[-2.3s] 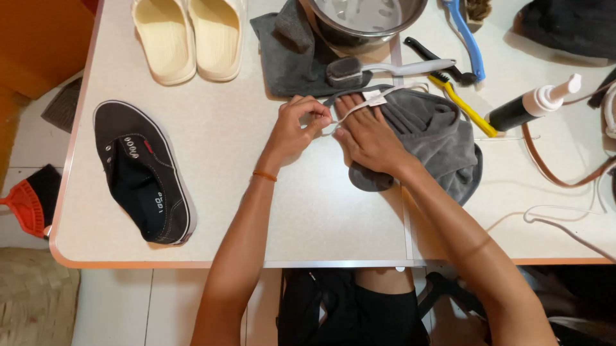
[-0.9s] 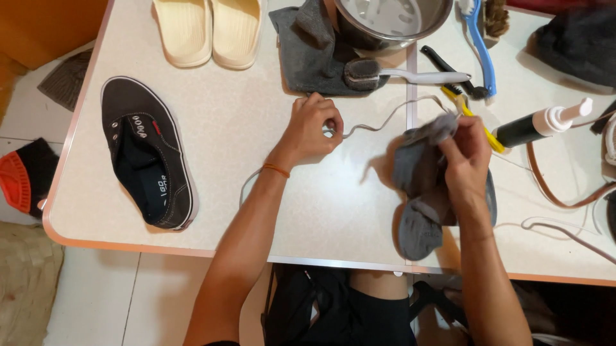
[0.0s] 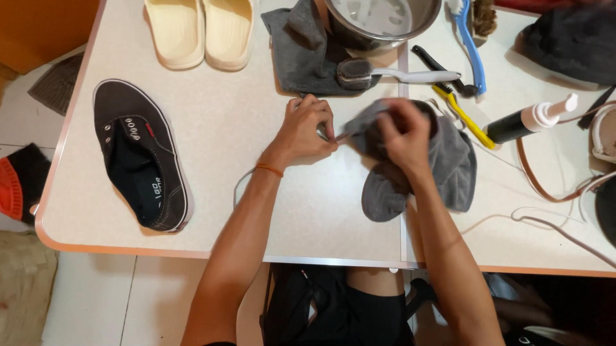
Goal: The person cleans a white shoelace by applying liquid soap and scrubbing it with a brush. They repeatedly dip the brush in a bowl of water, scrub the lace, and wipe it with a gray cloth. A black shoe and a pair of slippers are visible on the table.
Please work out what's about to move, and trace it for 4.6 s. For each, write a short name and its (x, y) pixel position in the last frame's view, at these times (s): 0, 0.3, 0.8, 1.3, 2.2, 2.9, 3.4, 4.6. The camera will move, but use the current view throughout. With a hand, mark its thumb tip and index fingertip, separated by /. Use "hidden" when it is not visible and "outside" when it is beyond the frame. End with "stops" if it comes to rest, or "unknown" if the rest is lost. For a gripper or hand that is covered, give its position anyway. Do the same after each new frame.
white shoelace: (342, 137) (350, 129) (332, 139) (388, 109) (389, 111) (391, 102) (389, 110) (392, 112)
gray cloth with white tag: (416, 161) (422, 159) (412, 159) (421, 177) (427, 186) stops
left hand: (333, 146)/(328, 143) (328, 146)/(324, 145) (331, 146)/(324, 144) (333, 141)/(329, 139) (336, 130)/(336, 127) (323, 110)/(327, 114) (332, 127)/(332, 112) (336, 130)/(340, 130)
right hand: (377, 114)/(379, 102) (386, 117)/(394, 110) (359, 125)/(364, 118) (399, 198)/(389, 191) (411, 100)/(413, 102) (414, 101)/(413, 97) (413, 117)/(398, 113) (417, 107)/(407, 106)

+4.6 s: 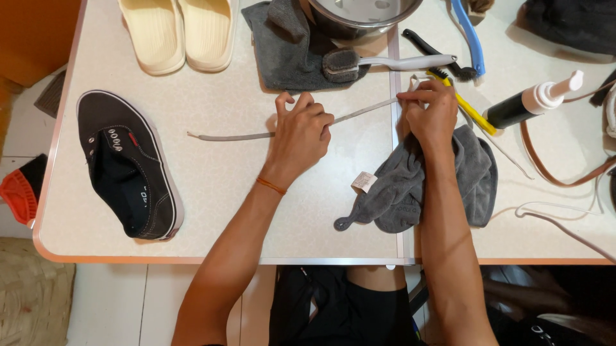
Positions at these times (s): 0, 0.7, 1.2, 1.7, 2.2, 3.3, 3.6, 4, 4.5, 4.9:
white shoelace: (383, 104) (371, 114) (373, 105) (386, 100) (387, 99) (357, 110) (375, 100) stops
black soap bottle with white pump: (528, 102) (528, 102) (528, 102) (533, 102) (472, 90) (393, 127) (367, 133) (365, 133) (369, 130) (375, 130)
left hand: (325, 127)/(330, 127) (339, 130)/(344, 127) (364, 137)/(361, 120) (364, 133)/(361, 120) (371, 132)/(369, 109) (341, 118)/(336, 120) (329, 116)/(324, 121) (330, 118)/(325, 116) stops
right hand: (411, 96)/(401, 97) (382, 102)/(389, 100) (380, 104)/(386, 103) (504, 83)/(613, 88) (450, 102)/(497, 40) (382, 148)/(373, 93) (360, 153)/(346, 106) (358, 153)/(343, 110) (362, 150)/(349, 105) (368, 144)/(355, 101)

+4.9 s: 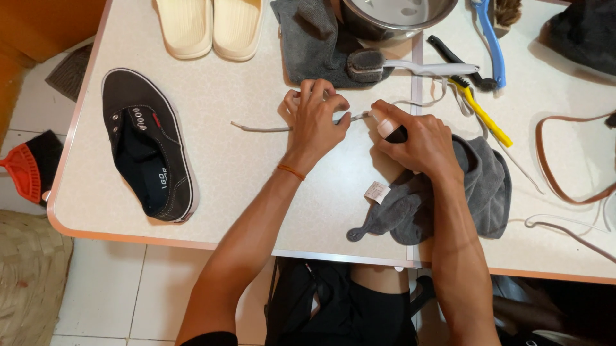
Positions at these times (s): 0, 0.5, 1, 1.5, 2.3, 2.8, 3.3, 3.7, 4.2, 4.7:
white shoelace: (398, 102) (378, 109) (386, 107) (410, 103) (413, 104) (393, 102) (356, 121) (357, 120) (361, 120) (369, 121)
black soap bottle with white pump: (393, 132) (403, 125) (416, 122) (473, 106) (546, 107) stops
gray long-handled scrub brush: (410, 66) (410, 66) (410, 66) (410, 66) (410, 66) (440, 61) (451, 96) (451, 101) (457, 100) (469, 102)
left hand: (347, 115)/(343, 113) (347, 114)/(342, 113) (346, 116)/(343, 112) (351, 109)/(349, 110) (341, 108)/(343, 111) (341, 122)/(340, 121) (341, 124)/(338, 125) stops
right hand: (385, 145)/(376, 101) (392, 139)/(389, 95) (399, 136)/(403, 91) (460, 91)/(486, 55) (479, 64)/(476, 65) (407, 61)/(404, 55) (413, 104)/(403, 99) (412, 111)/(407, 104) (416, 112)/(413, 102) (427, 115)/(423, 107)

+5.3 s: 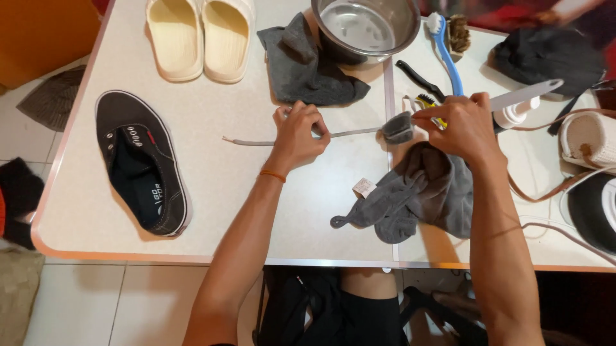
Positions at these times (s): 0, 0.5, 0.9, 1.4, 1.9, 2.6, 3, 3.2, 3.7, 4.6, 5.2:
gray long-handled scrub brush: (467, 109) (421, 22) (411, 10) (465, 13) (486, 39) (448, 62) (450, 45) (445, 45) (445, 45) (448, 53) (411, 131)
right hand: (419, 125)/(417, 118) (395, 7)/(391, 13) (391, 8)/(378, 10) (425, 1)/outside (461, 16)/(455, 9) (425, 43)/(424, 33) (453, 49)/(439, 15) (447, 43)/(429, 16) (443, 36)/(436, 13) (445, 49)/(436, 25) (384, 131)/(378, 125)

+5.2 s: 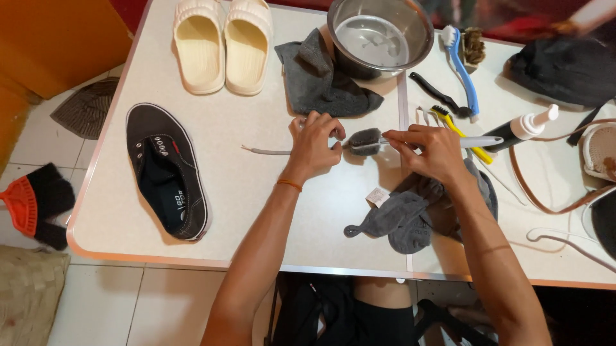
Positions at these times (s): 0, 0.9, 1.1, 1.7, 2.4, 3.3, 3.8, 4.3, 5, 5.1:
white shoelace: (380, 148) (378, 149) (375, 145) (370, 149) (384, 149) (378, 149) (370, 147) (368, 145) (367, 145) (379, 150)
gray long-handled scrub brush: (422, 142) (423, 150) (466, 155) (460, 154) (425, 149) (470, 149) (456, 150) (451, 151) (447, 140) (422, 143)
right hand: (395, 142)/(388, 136) (392, 152)/(386, 148) (434, 153)/(423, 144) (425, 152)/(417, 145) (399, 148)/(384, 141) (437, 149)/(427, 139) (428, 152)/(416, 145) (426, 151)/(413, 142) (416, 140)/(405, 130) (397, 147)/(383, 139)

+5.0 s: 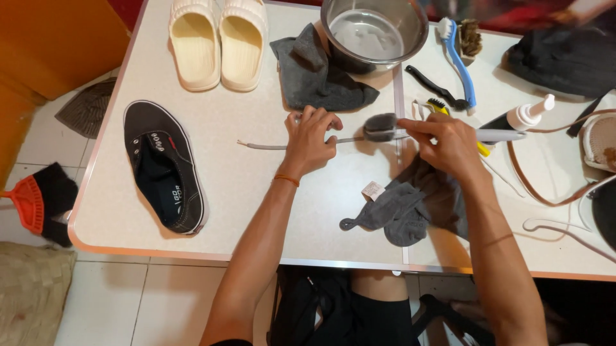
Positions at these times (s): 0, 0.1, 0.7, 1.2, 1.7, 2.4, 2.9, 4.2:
white shoelace: (362, 138) (375, 143) (375, 142) (378, 139) (381, 135) (385, 129) (373, 132) (381, 138)
gray long-handled scrub brush: (442, 132) (417, 136) (414, 146) (423, 146) (422, 145) (454, 128) (378, 100) (378, 102)
right hand: (411, 133)/(400, 122) (392, 140)/(378, 132) (394, 145)/(377, 137) (400, 145)/(386, 136) (404, 144)/(388, 131) (433, 122)/(421, 109) (369, 96)/(362, 85) (392, 164)/(391, 157)

